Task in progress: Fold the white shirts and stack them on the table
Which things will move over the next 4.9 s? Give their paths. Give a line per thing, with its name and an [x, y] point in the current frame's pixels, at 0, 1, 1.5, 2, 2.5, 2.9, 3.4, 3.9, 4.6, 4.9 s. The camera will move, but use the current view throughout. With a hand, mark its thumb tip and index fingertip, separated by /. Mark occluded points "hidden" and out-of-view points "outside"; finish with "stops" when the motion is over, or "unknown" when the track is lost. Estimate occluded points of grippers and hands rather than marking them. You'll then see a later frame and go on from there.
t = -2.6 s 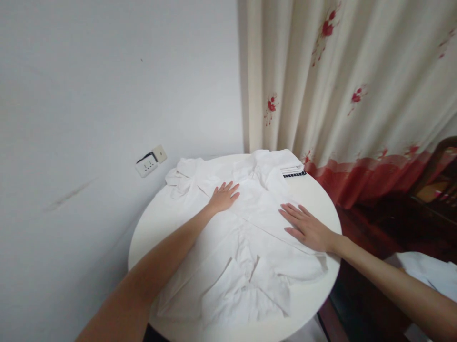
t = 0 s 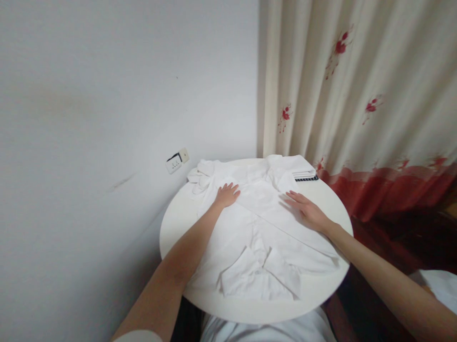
left hand: [239, 192]/[238, 186] [239, 192]/[238, 186] [234, 189]/[231, 181] [251, 198]/[252, 189] [251, 197]/[251, 189] [247, 195]/[246, 187] [246, 195]/[245, 187] [247, 195]/[245, 187] [250, 208]/[250, 197] [256, 273]/[267, 246]
right hand: [299, 209]/[284, 200] [292, 210]/[285, 204] [292, 210]/[285, 204] [289, 211]/[283, 203] [266, 226]/[259, 209] [301, 243]/[288, 225] [286, 219]/[280, 206] [295, 201]/[299, 191] [269, 252]/[261, 235] [270, 257]/[260, 239]

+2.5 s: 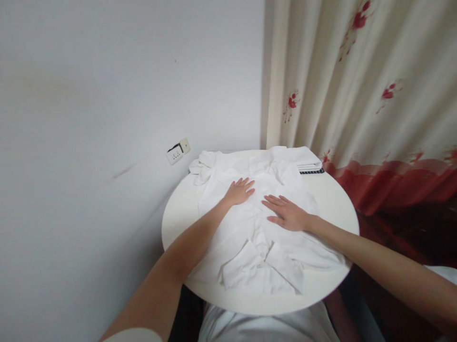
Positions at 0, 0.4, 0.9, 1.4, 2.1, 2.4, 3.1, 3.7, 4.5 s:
white collared shirt: [261, 216] [261, 217] [259, 215] [260, 217] [261, 217] [263, 216] [263, 220] [260, 206] [260, 206]
left hand: [254, 190]/[254, 182] [249, 187]/[248, 179] [249, 187]/[247, 179] [249, 188]/[247, 180] [252, 201]/[253, 190] [257, 267]/[269, 240] [240, 300]/[248, 270] [234, 236]/[232, 243] [269, 267]/[273, 241]
right hand: [268, 220]/[261, 202] [304, 238]/[291, 219] [289, 213]/[283, 200] [299, 195]/[303, 184] [270, 246]/[263, 229] [272, 251]/[262, 233] [300, 288]/[281, 269] [286, 234]/[301, 241] [282, 275]/[265, 254]

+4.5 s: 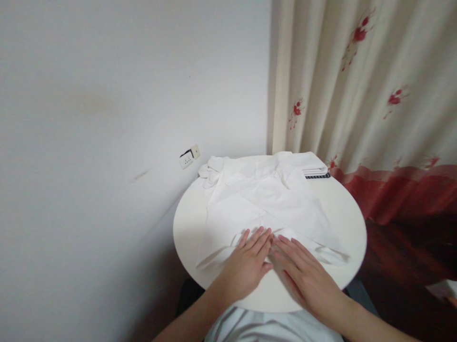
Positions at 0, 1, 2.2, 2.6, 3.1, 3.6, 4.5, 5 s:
left hand: [273, 265]/[277, 240] [221, 255]/[219, 255] [255, 254]/[263, 237] [266, 264]/[271, 237] [230, 264]/[237, 238] [196, 253]/[202, 248] [205, 258]/[202, 263] [205, 259]/[201, 261]
right hand: [286, 273]/[269, 251] [325, 254]/[322, 253] [317, 242]/[305, 228] [275, 254]/[270, 231] [310, 261]/[305, 232] [360, 251]/[348, 246] [352, 245]/[347, 246] [343, 259]/[341, 259]

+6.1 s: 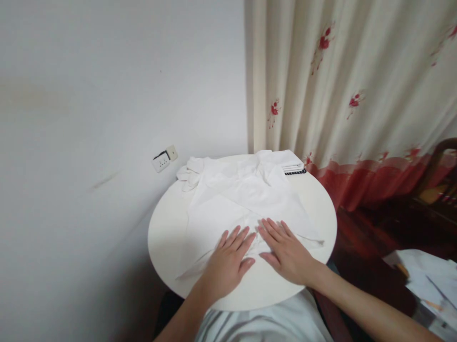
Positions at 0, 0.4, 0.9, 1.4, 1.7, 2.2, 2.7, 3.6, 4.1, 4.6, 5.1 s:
white collared shirt: [244, 206] [244, 205] [244, 204] [245, 205] [245, 206] [247, 206] [248, 207] [246, 212] [243, 218] [244, 209] [244, 208]
left hand: [253, 258]/[258, 235] [240, 257]/[245, 235] unknown
right hand: [263, 253]/[257, 228] [304, 245]/[299, 221] [319, 248]/[306, 234] [323, 247]/[324, 249] [324, 250]/[320, 246] [302, 248]/[287, 232] [297, 252]/[281, 244] [331, 245]/[324, 243] [320, 209]/[321, 215] [283, 193]/[289, 199] [281, 191]/[284, 196]

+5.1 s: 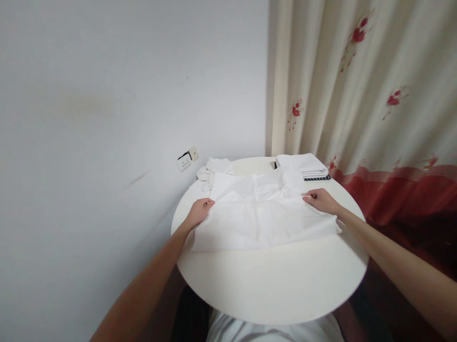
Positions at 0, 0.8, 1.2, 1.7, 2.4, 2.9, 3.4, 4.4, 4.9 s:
white collared shirt: [262, 213] [263, 212] [262, 213] [263, 214] [261, 231] [261, 233] [261, 230] stops
left hand: [215, 203]/[215, 208] [268, 227]/[269, 210] [224, 227]/[224, 212] [200, 243]/[196, 247] [188, 269]/[181, 279] [213, 218]/[212, 220] [212, 215]/[211, 219] [265, 238]/[267, 218] [233, 237]/[231, 219]
right hand: [303, 198]/[305, 203] [278, 227]/[275, 210] [321, 224]/[317, 214] [331, 226]/[335, 232] [342, 251]/[337, 243] [302, 212]/[304, 217] [301, 207]/[303, 213] [268, 236]/[262, 217] [294, 230]/[297, 213]

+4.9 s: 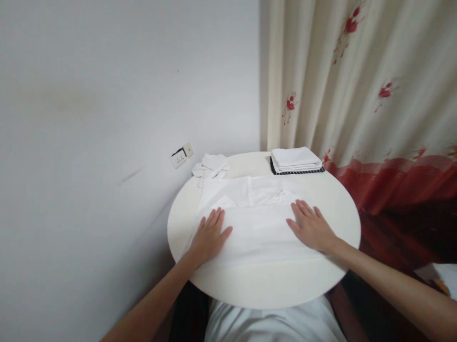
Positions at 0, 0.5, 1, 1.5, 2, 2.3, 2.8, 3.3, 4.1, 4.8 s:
left hand: [230, 230]/[227, 213] [186, 252]/[185, 258] [180, 265]/[185, 268] [178, 278]/[174, 283] [187, 233]/[190, 225] [240, 214]/[241, 213] [243, 214]/[238, 217] [259, 228]/[263, 212] [208, 230]/[211, 214] [207, 279]/[217, 251]
right hand: [288, 221]/[291, 205] [329, 225]/[330, 231] [338, 238]/[343, 244] [344, 253]/[347, 252] [316, 212]/[312, 207] [275, 209]/[278, 211] [275, 210]/[280, 212] [260, 219]/[253, 207] [313, 213]/[307, 200] [330, 253]/[319, 227]

